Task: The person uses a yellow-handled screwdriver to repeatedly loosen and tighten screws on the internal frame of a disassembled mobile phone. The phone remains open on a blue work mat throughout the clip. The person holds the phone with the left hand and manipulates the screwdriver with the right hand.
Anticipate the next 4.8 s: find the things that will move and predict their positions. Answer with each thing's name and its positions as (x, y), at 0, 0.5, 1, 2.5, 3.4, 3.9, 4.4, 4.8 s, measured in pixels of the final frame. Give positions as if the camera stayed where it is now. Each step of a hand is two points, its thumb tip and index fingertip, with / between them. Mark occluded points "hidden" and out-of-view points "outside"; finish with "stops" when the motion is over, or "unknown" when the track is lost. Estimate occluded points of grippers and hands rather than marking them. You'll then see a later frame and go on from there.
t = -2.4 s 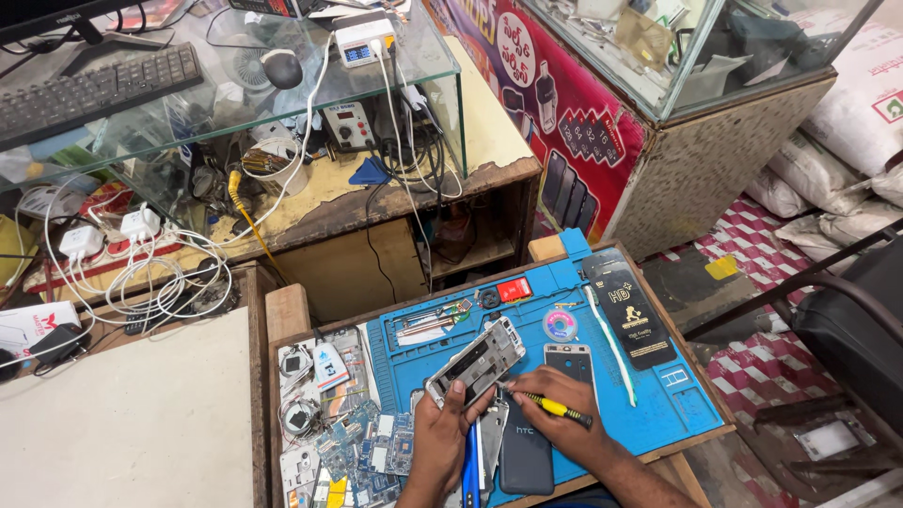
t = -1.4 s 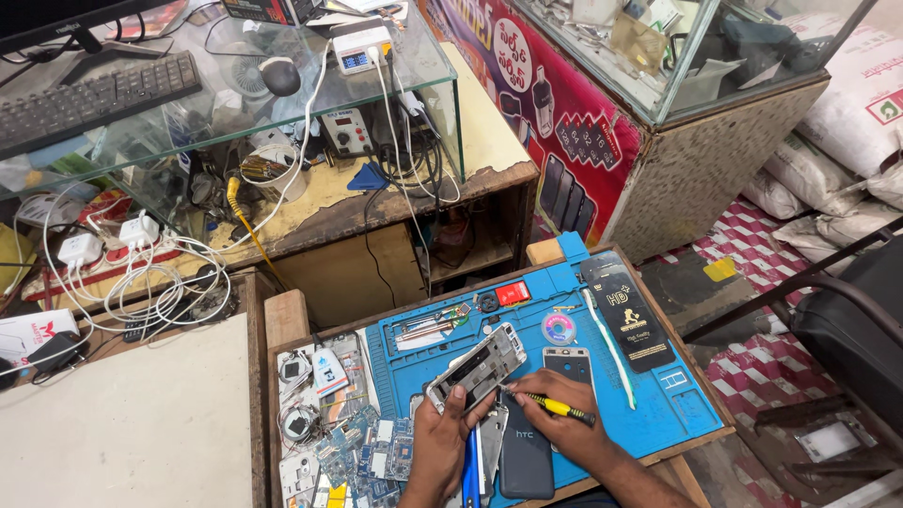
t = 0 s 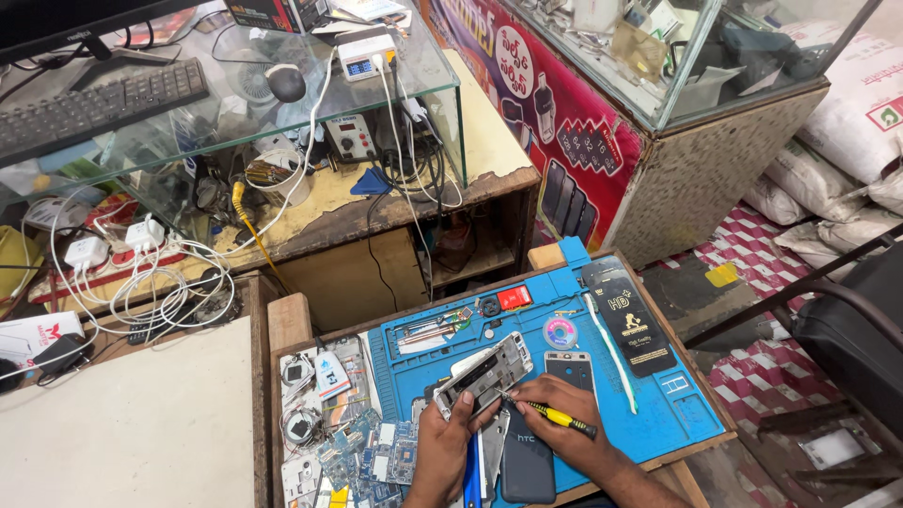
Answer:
yellow-handled screwdriver: (556, 416) (554, 416) (553, 418) (555, 427) (575, 416) (559, 426) (566, 418) (569, 419)
right hand: (522, 408)/(515, 395) (522, 409)/(515, 395) (521, 410)/(515, 396) (524, 417)/(516, 403) (541, 398)/(540, 387) (524, 412)/(520, 403) (533, 403)/(529, 393) (532, 402)/(529, 393)

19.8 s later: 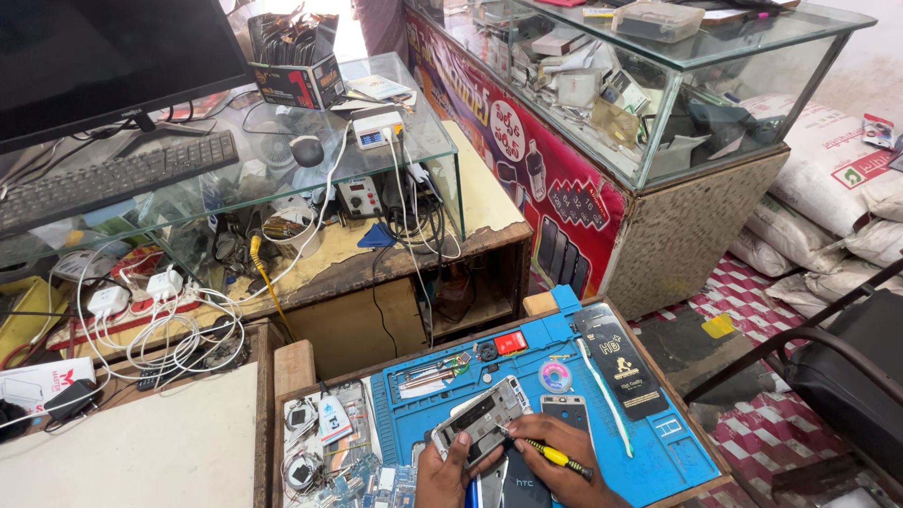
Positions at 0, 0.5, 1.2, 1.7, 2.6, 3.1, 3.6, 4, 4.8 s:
silver phone internal frame: (481, 421) (481, 422) (482, 422) (481, 421) (480, 421) (480, 424) (482, 425) (483, 423) (458, 414)
yellow-handled screwdriver: (552, 454) (554, 453) (556, 455) (547, 462) (556, 448) (552, 459) (553, 466) (555, 459) (581, 450)
left hand: (461, 428)/(474, 421) (461, 428)/(475, 423) (460, 428)/(473, 422) (460, 428)/(475, 422) (462, 429)/(475, 421) (461, 431)/(475, 424) (466, 434)/(476, 427) (467, 434)/(478, 423) (423, 426)/(447, 411)
right hand: (522, 445)/(516, 432) (519, 447)/(514, 432) (523, 441)/(520, 427) (519, 448)/(515, 437) (524, 441)/(519, 425) (524, 445)/(519, 431) (521, 451)/(515, 431) (524, 445)/(519, 427) (551, 426)/(547, 417)

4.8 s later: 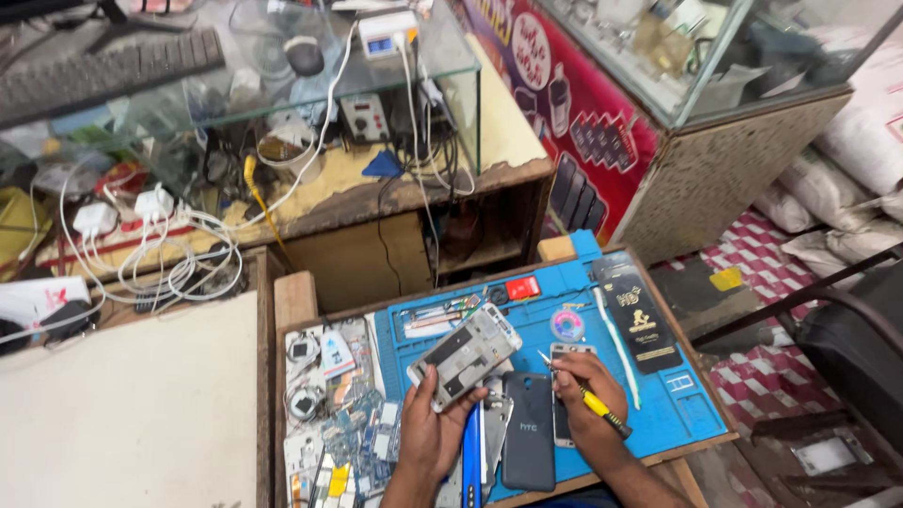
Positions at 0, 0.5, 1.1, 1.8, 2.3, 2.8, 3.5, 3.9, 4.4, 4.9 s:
silver phone internal frame: (464, 357) (475, 361) (494, 365) stops
yellow-handled screwdriver: (590, 399) (582, 399) (559, 415) (553, 418) (555, 415) (553, 423) (548, 425) (560, 411) (557, 421) (554, 424)
left hand: (428, 367)/(453, 353) (449, 372)/(470, 364) (476, 384)/(494, 379) stops
right hand: (561, 375)/(556, 365) (554, 388)/(542, 375) (522, 401)/(521, 387) (516, 397)/(516, 384) (520, 394)/(519, 383) (514, 403)/(514, 391) (511, 401)/(512, 390) (524, 390)/(524, 378) (514, 409)/(518, 391) (515, 400)/(517, 388)

